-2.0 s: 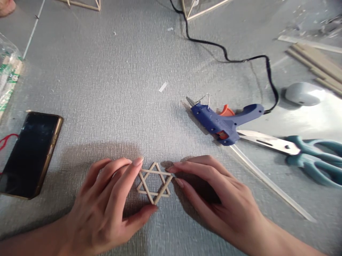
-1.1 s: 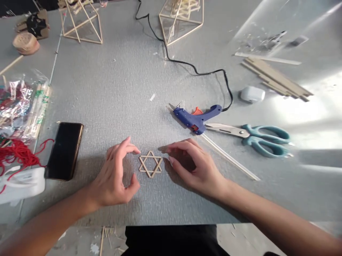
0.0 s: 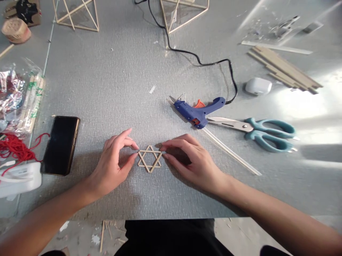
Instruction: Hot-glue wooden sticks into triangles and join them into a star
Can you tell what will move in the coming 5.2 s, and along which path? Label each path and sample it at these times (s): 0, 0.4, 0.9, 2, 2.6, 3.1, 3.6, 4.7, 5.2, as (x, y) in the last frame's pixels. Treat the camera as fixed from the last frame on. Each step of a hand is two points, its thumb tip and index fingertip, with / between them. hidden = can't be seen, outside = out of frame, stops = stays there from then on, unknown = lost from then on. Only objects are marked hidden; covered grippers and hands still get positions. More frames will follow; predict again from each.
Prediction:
right hand: (167, 154)/(162, 146) (166, 154)/(160, 145) (167, 155)/(160, 146) (195, 157)/(190, 170) (169, 167)/(166, 156) (176, 155)/(169, 154) (174, 150)/(167, 147) (167, 156)/(161, 151) (166, 156)/(160, 151)

